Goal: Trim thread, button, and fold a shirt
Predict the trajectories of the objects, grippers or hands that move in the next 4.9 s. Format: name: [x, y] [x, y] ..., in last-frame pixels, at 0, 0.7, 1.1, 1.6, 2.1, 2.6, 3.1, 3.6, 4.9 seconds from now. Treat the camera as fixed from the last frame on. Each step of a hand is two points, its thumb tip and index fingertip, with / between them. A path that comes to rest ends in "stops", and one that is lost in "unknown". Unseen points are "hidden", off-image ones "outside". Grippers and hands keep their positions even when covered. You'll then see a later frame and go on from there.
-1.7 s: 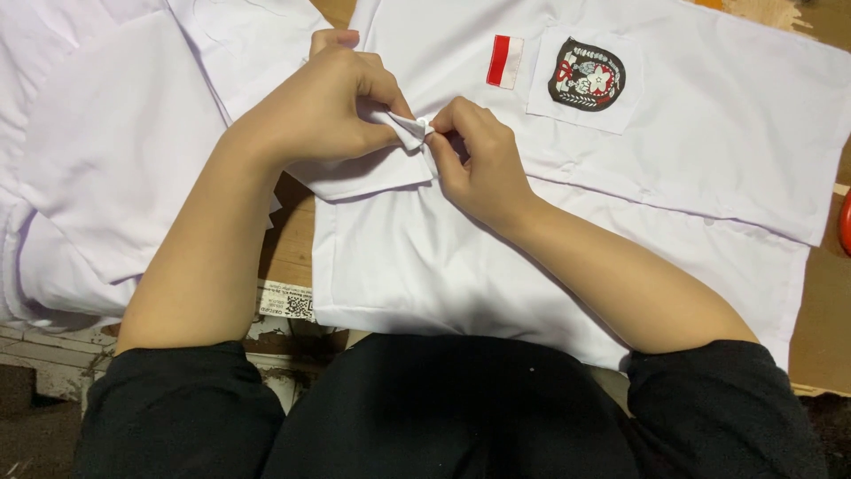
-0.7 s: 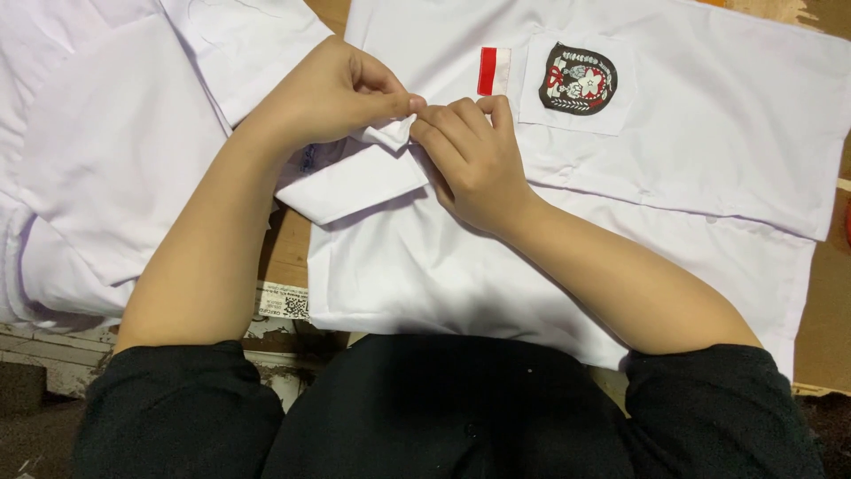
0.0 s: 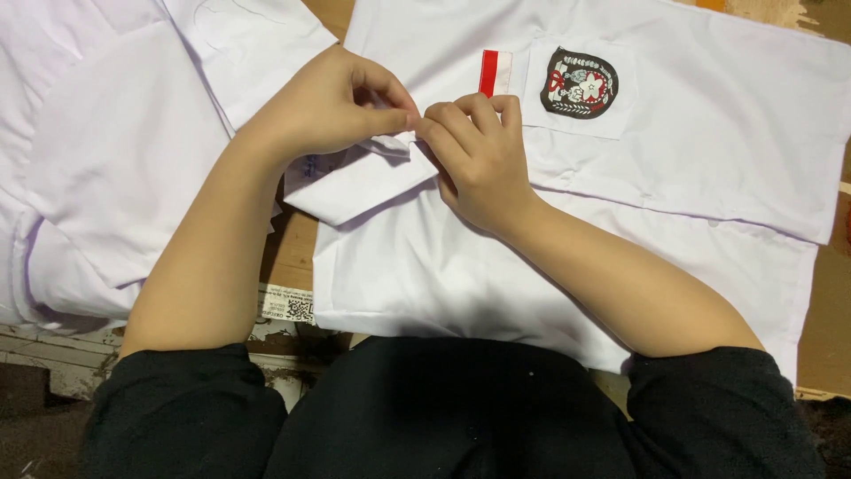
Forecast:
white uniform shirt with badge: [572, 185] [570, 185] [568, 189] [570, 188] [576, 182] [583, 175] [588, 170] [591, 176] [594, 183]
left hand: [405, 122]/[414, 131] [409, 132]/[413, 136] [411, 126]/[414, 130] [334, 139]/[321, 71] [318, 42]/[353, 44] [303, 37]/[349, 33] [304, 36]/[348, 11] [356, 23]/[271, 31] [435, 96]/[451, 96]
right hand: [447, 135]/[421, 121] [429, 142]/[420, 155] [422, 139]/[415, 133] [424, 137]/[424, 114] [434, 138]/[404, 100] [429, 161]/[395, 119] [407, 180]/[371, 117] [413, 172]/[388, 103] [454, 157]/[453, 158]

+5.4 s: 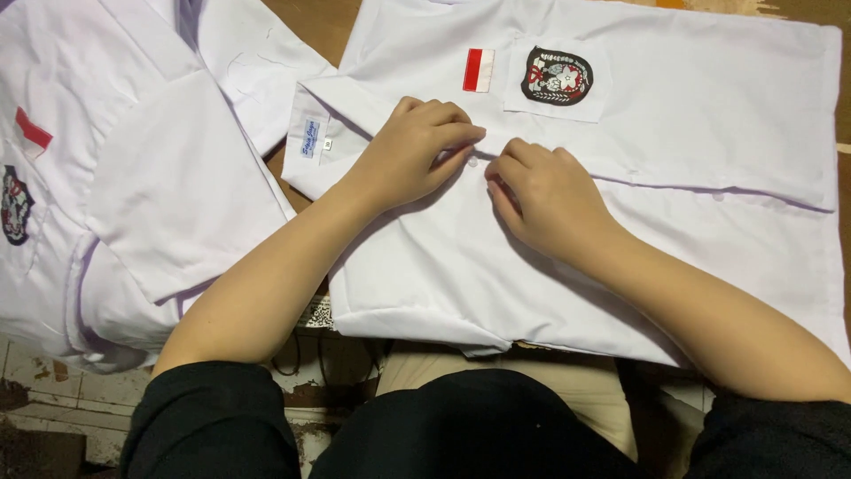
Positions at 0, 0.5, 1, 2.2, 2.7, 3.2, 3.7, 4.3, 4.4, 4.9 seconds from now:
left hand: [471, 151]/[480, 141] [451, 156]/[486, 140] [459, 137]/[471, 129] [465, 138]/[478, 147] [466, 140]/[473, 146] [469, 143]/[474, 149] [467, 150]/[475, 154] [475, 161]/[466, 167] [472, 161]/[471, 163] [474, 162]/[475, 146]
right hand: [493, 186]/[496, 180] [477, 169]/[483, 166] [476, 173]/[477, 158] [477, 169]/[478, 164] [474, 163]/[484, 169] [477, 153]/[488, 161] [477, 150]/[488, 153] [490, 150]/[499, 161] [491, 147]/[496, 159] [486, 152]/[493, 138]

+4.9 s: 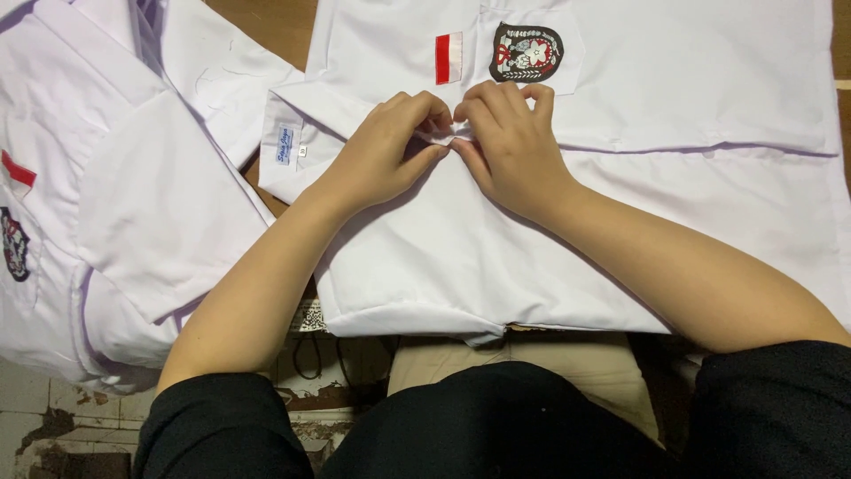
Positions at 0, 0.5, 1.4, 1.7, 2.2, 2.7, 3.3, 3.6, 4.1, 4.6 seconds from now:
white uniform shirt with badge: [535, 149] [538, 145] [529, 127] [517, 113] [506, 95] [504, 103] [505, 112] [505, 114] [506, 121] [509, 127]
left hand: [444, 148]/[442, 132] [430, 117]/[432, 76] [407, 108]/[429, 95] [482, 85]/[506, 67] [493, 69]/[502, 58] [497, 74]/[506, 75] [498, 84]/[505, 89] [499, 83]/[510, 89] [501, 86]/[510, 93] [505, 100]/[516, 98]
right hand: [456, 137]/[461, 121] [605, 157]/[595, 101] [656, 114]/[654, 88] [517, 165]/[500, 144] [510, 108]/[505, 96] [512, 113]/[503, 104] [514, 110]/[509, 107] [525, 103]/[514, 103] [514, 118]/[521, 110] [515, 113]/[525, 116]

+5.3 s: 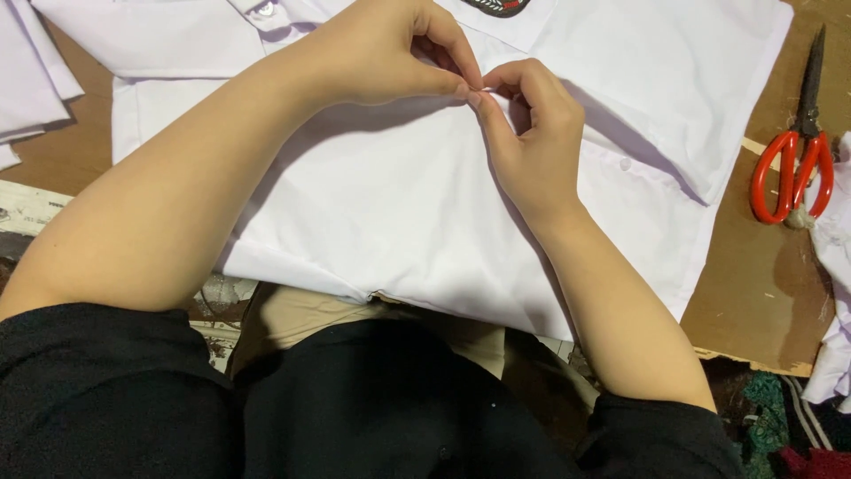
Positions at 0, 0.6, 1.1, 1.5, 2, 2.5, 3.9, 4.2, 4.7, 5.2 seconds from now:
white uniform shirt with badge: [463, 109] [458, 110] [457, 111] [455, 110] [448, 104] [430, 101] [434, 115] stops
left hand: [475, 96]/[477, 94] [452, 99]/[441, 103] [444, 95]/[441, 100] [465, 91]/[470, 85] [443, 77]/[440, 82] [498, 85]/[516, 73] [542, 120]/[540, 116] [548, 119]/[523, 110] [523, 116]/[522, 119] [520, 111]/[519, 117]
right hand: [474, 88]/[482, 97] [478, 92]/[485, 102] [486, 92]/[483, 97] [487, 90]/[530, 95] [553, 125]/[553, 112] [533, 118]/[541, 114] [538, 109]/[561, 98] [538, 110]/[555, 119] [542, 111]/[553, 119] [551, 107]/[558, 118]

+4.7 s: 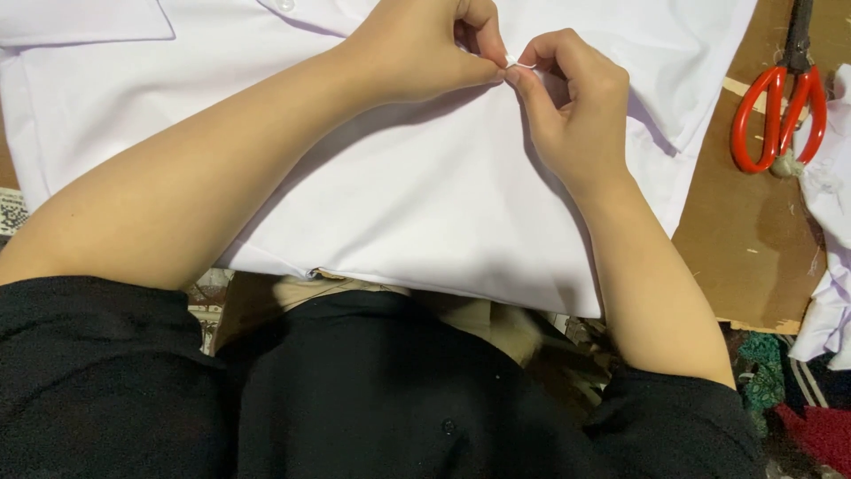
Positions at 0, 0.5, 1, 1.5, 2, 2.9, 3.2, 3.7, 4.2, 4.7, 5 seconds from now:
white uniform shirt with badge: [394, 80] [397, 80] [397, 77] [385, 81] [385, 80] [363, 71] [353, 64] [357, 59] [368, 67] stops
left hand: [494, 75]/[492, 78] [491, 69]/[489, 75] [487, 67]/[488, 73] [486, 79]/[481, 85] [485, 79]/[483, 84] [482, 68]/[493, 66] [529, 97]/[539, 65] [599, 47]/[593, 61] [608, 43]/[613, 57] [611, 55]/[610, 69] [611, 54]/[613, 66]
right hand: [516, 68]/[527, 76] [525, 62]/[533, 75] [524, 60]/[534, 73] [520, 77]/[510, 80] [526, 77]/[511, 82] [601, 126]/[612, 112] [588, 120]/[618, 97] [584, 115]/[583, 101] [593, 122]/[595, 90] [593, 125]/[596, 107] [594, 122]/[608, 104]

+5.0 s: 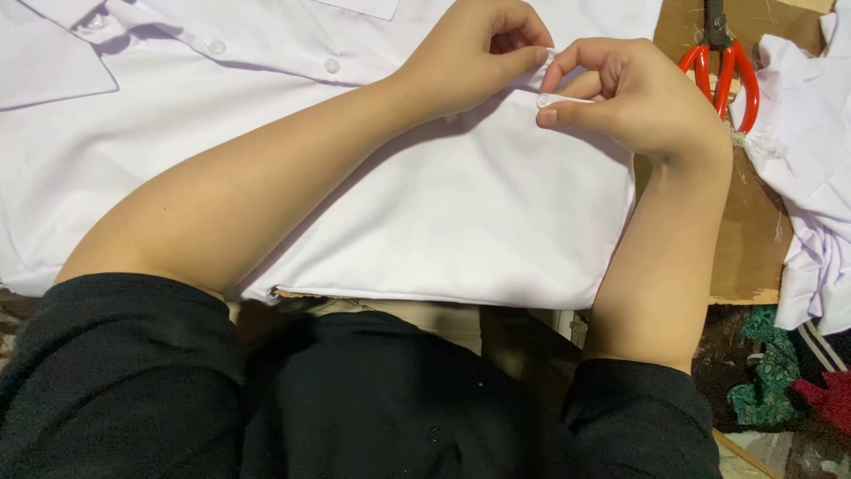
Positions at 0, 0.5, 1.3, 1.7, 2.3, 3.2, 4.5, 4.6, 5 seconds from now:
left hand: [543, 54]/[547, 65] [535, 50]/[545, 64] [538, 72]/[542, 85] [540, 77]/[542, 90] [527, 94]/[517, 92] [521, 88]/[518, 87] [533, 110]/[539, 86] [546, 85]/[530, 94] [545, 119]/[537, 82]
right hand: [539, 117]/[550, 100] [536, 112]/[548, 103] [542, 100]/[559, 99] [541, 97]/[568, 104] [540, 100]/[552, 99] [551, 88]/[547, 89] [557, 133]/[580, 122] [582, 86]/[593, 121] [635, 69]/[638, 69]

